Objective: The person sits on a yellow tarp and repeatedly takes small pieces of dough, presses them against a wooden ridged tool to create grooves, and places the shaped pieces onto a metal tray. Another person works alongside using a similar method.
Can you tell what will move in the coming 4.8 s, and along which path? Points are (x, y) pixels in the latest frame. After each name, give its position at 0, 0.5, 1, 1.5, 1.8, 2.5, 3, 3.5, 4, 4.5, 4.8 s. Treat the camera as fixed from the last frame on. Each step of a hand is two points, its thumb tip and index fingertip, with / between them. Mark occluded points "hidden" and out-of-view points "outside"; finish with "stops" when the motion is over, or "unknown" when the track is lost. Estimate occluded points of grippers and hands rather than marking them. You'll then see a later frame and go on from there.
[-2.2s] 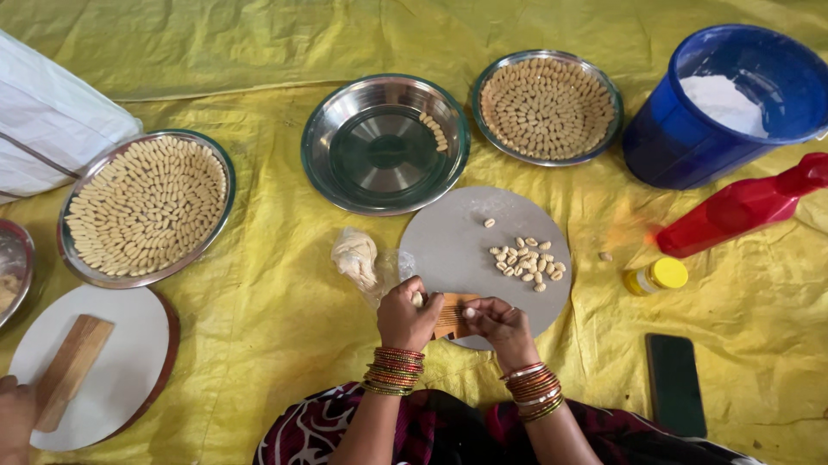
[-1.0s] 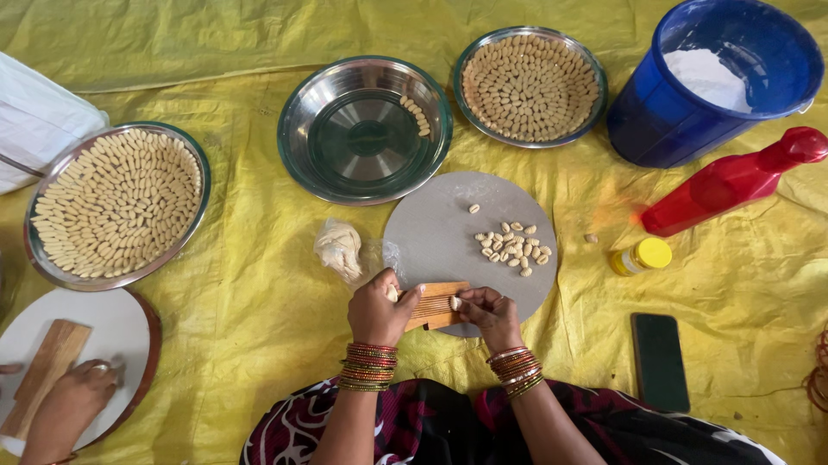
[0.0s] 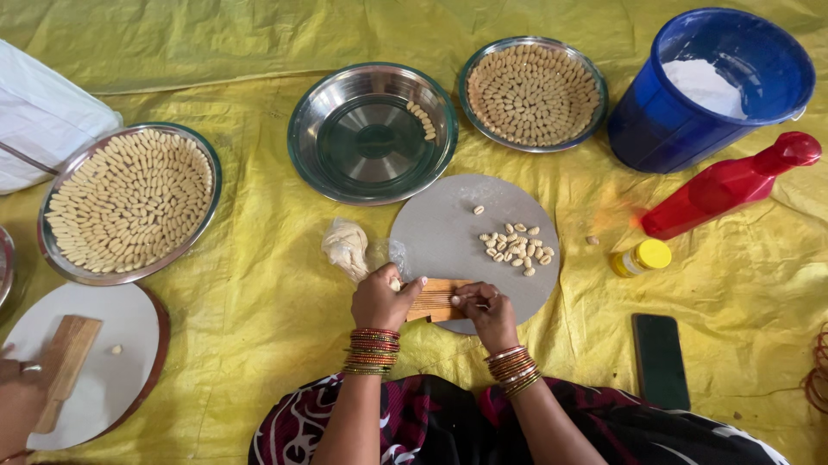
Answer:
palm-sized dough lump: (395, 284) (384, 283) (385, 282) (387, 282) (397, 282) (402, 283) (403, 284) (404, 284) (409, 285) stops
small dough piece: (455, 300) (461, 298) (461, 301) (478, 293) (481, 288) (486, 286) (488, 287) (487, 289) (472, 297) (453, 301) (457, 299)
left hand: (424, 279)/(398, 293) (419, 279)/(390, 286) (418, 278)/(386, 283) (419, 278)/(389, 282) (429, 277)/(399, 276) (434, 278)/(404, 281) (434, 277)/(405, 282) (435, 278)/(405, 283) (437, 280)/(409, 287) stops
right hand: (456, 301)/(459, 294) (466, 298)/(464, 292) (464, 304)/(464, 298) (479, 293)/(477, 287) (482, 288)/(476, 285) (496, 288)/(486, 267) (491, 287)/(488, 279) (489, 286)/(483, 282) (475, 293)/(471, 291) (458, 300)/(456, 290) (461, 299)/(461, 292)

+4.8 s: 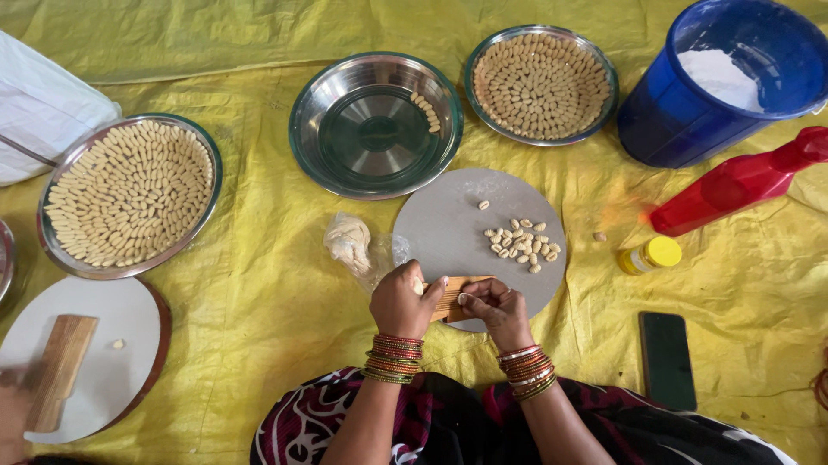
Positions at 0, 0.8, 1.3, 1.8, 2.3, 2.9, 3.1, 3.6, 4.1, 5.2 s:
palm-sized dough lump: (418, 287) (419, 289) (417, 291) (410, 287) (405, 294) (425, 318) (447, 319) (447, 315) (452, 329) (447, 320)
small dough piece: (463, 298) (476, 298) (480, 297) (479, 303) (488, 311) (520, 262) hidden hidden hidden hidden
left hand: (445, 279)/(418, 287) (444, 281)/(417, 289) (444, 283)/(416, 290) (439, 281)/(412, 286) (430, 296)/(404, 294) (430, 277)/(428, 289) (449, 280)/(456, 283) (439, 275)/(465, 266) (467, 318)/(480, 292) (448, 274)/(450, 263)
right hand: (467, 298)/(467, 292) (484, 297)/(482, 292) (497, 297)/(490, 294) (480, 305)/(484, 296) (484, 315)/(492, 304) (522, 270)/(524, 250) (477, 318)/(469, 290) (472, 321)/(459, 306) (470, 321)/(460, 314) (465, 315)/(456, 297)

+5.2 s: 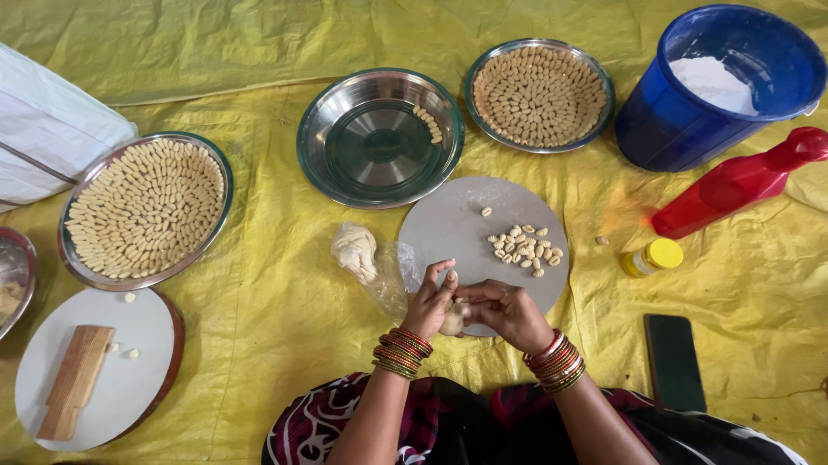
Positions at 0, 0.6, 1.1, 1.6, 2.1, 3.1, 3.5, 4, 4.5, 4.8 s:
palm-sized dough lump: (453, 319) (458, 320) (442, 312) (446, 296) (438, 299) (406, 287) (408, 304) (410, 290) (435, 297) (433, 299)
small dough piece: hidden hidden (502, 274) (510, 272) (512, 272) (509, 274) (506, 274) (497, 285) (475, 295) (474, 296)
left hand: (452, 273)/(454, 264) (473, 290)/(463, 266) (444, 285)/(448, 285) (467, 295)/(459, 284) (456, 283)/(447, 295) (439, 279)/(411, 304) (422, 306)/(397, 293) (438, 285)/(423, 302) (456, 288)/(437, 301) (452, 290)/(433, 305)
right hand: (470, 313)/(461, 296) (469, 306)/(472, 294) (509, 276)/(502, 266) (510, 270)/(506, 262) (528, 261)/(514, 272) (511, 272)/(505, 271) (506, 274)/(498, 272) (501, 286)/(496, 284) (475, 296)/(477, 291) (474, 295)/(475, 293)

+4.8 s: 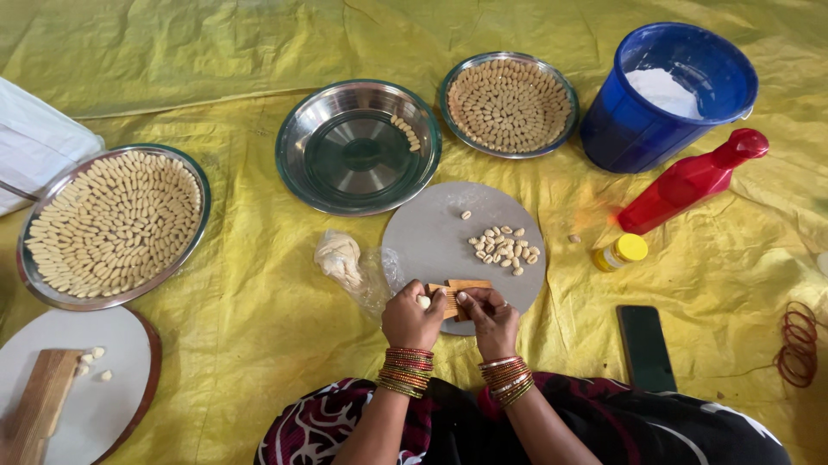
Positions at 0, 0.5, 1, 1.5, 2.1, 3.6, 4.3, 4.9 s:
small dough piece: (462, 297) (464, 295) (469, 295) (469, 296) (472, 295) (480, 301) (495, 292) (489, 292)
left hand: (441, 292)/(424, 308) (439, 291)/(421, 306) (438, 291)/(420, 304) (440, 290)/(422, 304) (442, 290)/(423, 302) (438, 287)/(418, 301) (430, 284)/(414, 298) (429, 305)/(407, 306)
right hand: (462, 296)/(463, 295) (467, 295)/(468, 293) (474, 296)/(474, 293) (480, 298)/(476, 294) (472, 292)/(473, 290) (490, 298)/(488, 297) (508, 288)/(501, 287) (495, 290)/(490, 286)

